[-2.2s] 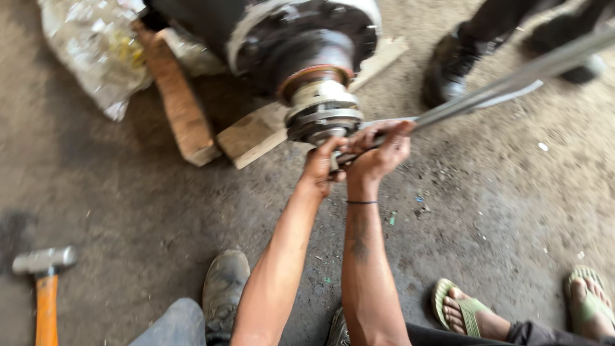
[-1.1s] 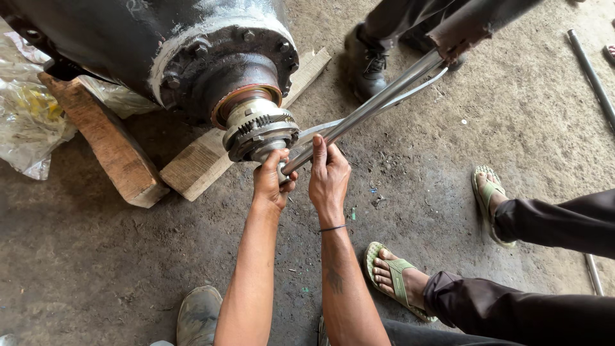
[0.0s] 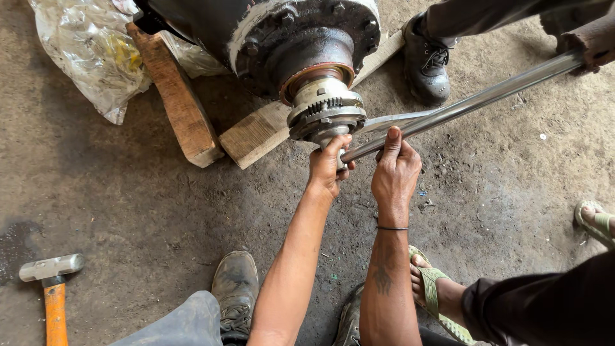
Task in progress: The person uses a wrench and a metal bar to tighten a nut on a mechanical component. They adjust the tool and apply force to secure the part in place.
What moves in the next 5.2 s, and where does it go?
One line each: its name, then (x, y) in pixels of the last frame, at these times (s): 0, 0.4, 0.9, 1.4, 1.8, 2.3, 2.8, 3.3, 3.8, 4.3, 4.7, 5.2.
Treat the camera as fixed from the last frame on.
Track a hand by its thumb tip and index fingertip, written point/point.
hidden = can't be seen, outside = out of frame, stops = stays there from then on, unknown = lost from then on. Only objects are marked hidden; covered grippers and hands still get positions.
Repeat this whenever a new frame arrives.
long steel socket wrench: (452, 111) (443, 122) (442, 122) (425, 133) (413, 139) (414, 139) (411, 141) (409, 143) (399, 149) (432, 140) (460, 141) (420, 104)
left hand: (348, 137)/(346, 144) (348, 138)/(345, 144) (345, 135)/(341, 145) (341, 136)/(336, 143) (336, 137)/(334, 144) (334, 137)/(331, 142) (333, 136)/(331, 142) (333, 138)/(331, 143) (336, 138)/(335, 142) (343, 135)/(341, 144) (354, 159)/(356, 168) (334, 141)/(350, 148)
right hand: (395, 127)/(381, 160) (405, 130)/(383, 164) (402, 131)/(381, 163) (397, 135)/(375, 166) (394, 139)/(371, 167) (394, 139)/(369, 167) (393, 139)/(367, 166) (393, 143)/(368, 168) (391, 144)/(364, 165) (413, 140)/(396, 139) (441, 145)/(422, 147) (381, 123)/(378, 120)

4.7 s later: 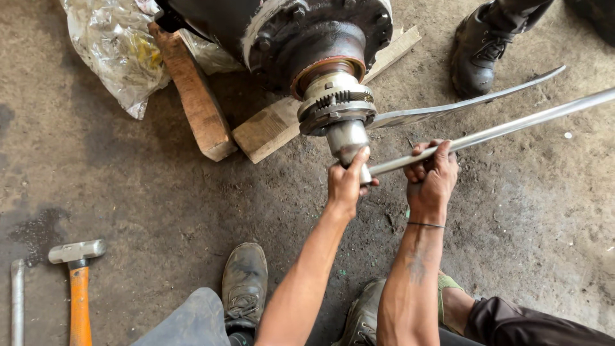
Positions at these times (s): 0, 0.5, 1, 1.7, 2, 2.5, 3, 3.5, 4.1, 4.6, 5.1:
long steel socket wrench: (476, 137) (433, 98) (464, 99) (475, 84) (464, 90) (430, 105) (426, 110) (428, 108) (438, 111) (439, 113) (443, 111)
left hand: (365, 155)/(367, 164) (345, 136)/(362, 143) (362, 132)/(362, 140) (349, 132)/(349, 140) (348, 132)/(347, 139) (347, 132)/(345, 139) (347, 130)/(345, 140) (347, 132)/(345, 140) stops
right hand: (455, 141)/(435, 143) (392, 116)/(388, 114) (434, 105)/(421, 111) (405, 114)/(391, 117) (401, 114)/(389, 118) outside outside (553, 260)/(474, 252) (402, 125)/(388, 151) stops

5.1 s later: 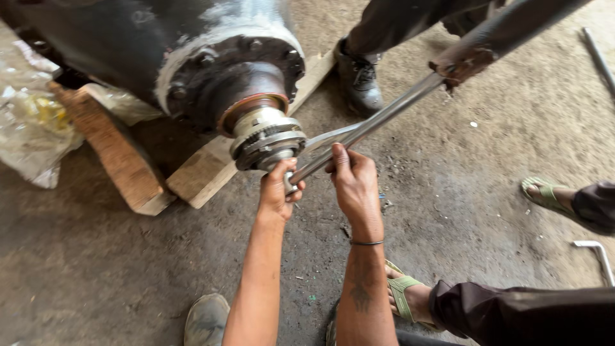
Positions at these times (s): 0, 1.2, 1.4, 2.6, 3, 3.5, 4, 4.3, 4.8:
long steel socket wrench: (367, 126) (375, 133) (375, 133) (353, 153) (345, 161) (373, 148) (406, 143) (369, 124) (381, 116)
left hand: (292, 159)/(292, 168) (296, 157)/(295, 167) (296, 156)/(295, 166) (289, 157)/(289, 163) (287, 156)/(289, 162) (293, 156)/(296, 162) (307, 177)/(313, 180) (288, 165)/(300, 165) (296, 158)/(299, 165)
right hand: (335, 143)/(328, 168) (351, 142)/(340, 167) (353, 142)/(340, 167) (349, 151)/(336, 174) (347, 156)/(333, 178) (356, 153)/(343, 152) (379, 155)/(366, 156) (331, 145)/(328, 141) (345, 131)/(339, 135)

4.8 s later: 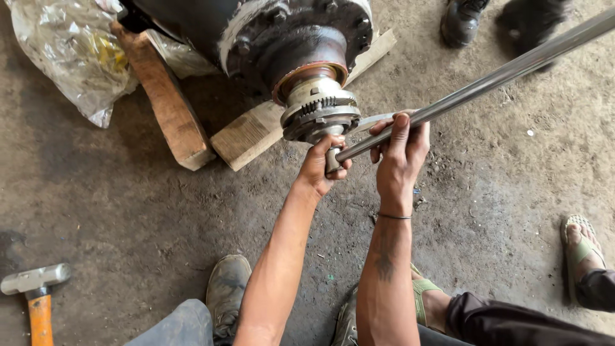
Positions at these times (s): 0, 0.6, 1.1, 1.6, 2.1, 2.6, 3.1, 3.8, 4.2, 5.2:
long steel socket wrench: (444, 106) (463, 94) (422, 115) (417, 116) (423, 118) (428, 120) (428, 124) (424, 132) (416, 136) (414, 161)
left hand: (340, 137)/(341, 145) (335, 133)/(335, 144) (337, 135)/(333, 143) (337, 135)/(337, 137) (342, 134)/(340, 144) (344, 135)/(343, 144) (344, 135)/(342, 144) (344, 135)/(342, 146) (344, 137)/(341, 145) (365, 149)/(357, 150)
right hand: (404, 116)/(395, 119) (397, 119)/(386, 121) (393, 122)/(380, 125) (386, 126)/(374, 128) (393, 126)/(379, 130) (400, 124)/(385, 129) (405, 127)/(387, 131) (409, 129)/(387, 135) (411, 133)/(387, 138) (434, 165)/(416, 167)

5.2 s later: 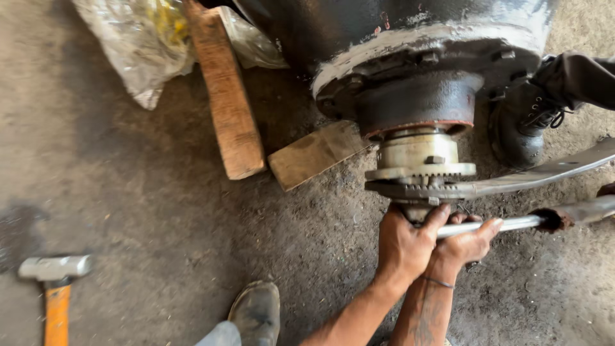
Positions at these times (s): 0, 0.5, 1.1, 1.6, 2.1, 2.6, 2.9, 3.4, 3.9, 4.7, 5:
long steel socket wrench: (490, 226) (523, 227) (530, 212) (542, 207) (569, 227) (567, 219) (563, 212) (571, 208) (582, 213) (590, 203) (586, 205)
left hand: (447, 210)/(432, 203) (448, 215)/(433, 212) (421, 190)/(417, 200) (402, 192)/(409, 197) (422, 199)/(419, 200) (428, 196)/(423, 199) (437, 193)/(431, 191) (441, 191)/(434, 187) (434, 193)/(430, 191) (427, 188)/(422, 189) (427, 188)/(423, 190)
right hand: (503, 226)/(479, 220) (510, 238)/(476, 230) (505, 197)/(483, 194) (508, 217)/(490, 208) (547, 220)/(525, 212) (553, 218)/(555, 201) (558, 211)/(539, 191) (556, 209)/(529, 190) (545, 211)/(517, 197) (505, 194)/(495, 190) (506, 194)/(475, 200)

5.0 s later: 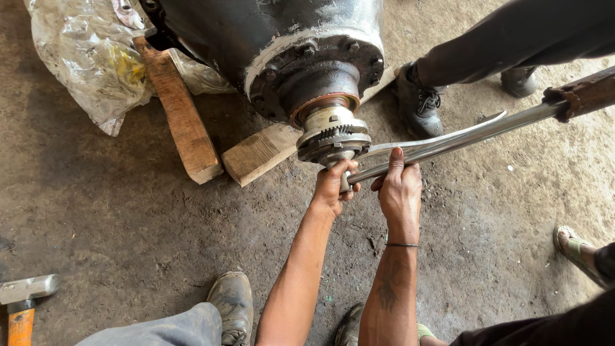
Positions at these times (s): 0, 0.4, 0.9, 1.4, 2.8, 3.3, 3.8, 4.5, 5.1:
long steel socket wrench: (452, 144) (448, 148) (450, 150) (438, 158) (398, 173) (419, 162) (416, 160) (422, 120) (426, 125)
left hand: (354, 163)/(354, 167) (355, 164)/(353, 166) (355, 162)/(352, 167) (355, 163)/(351, 169) (342, 161)/(343, 167) (341, 155)/(338, 161) (334, 158)/(320, 162) (325, 165)/(323, 167) (331, 162)/(329, 166)
right hand: (399, 146)/(387, 161) (406, 148)/(384, 171) (404, 149)/(384, 167) (408, 152)/(381, 179) (391, 165)/(370, 184) (382, 156)/(359, 173) (399, 151)/(385, 153) (413, 136)/(398, 135) (425, 131)/(407, 135)

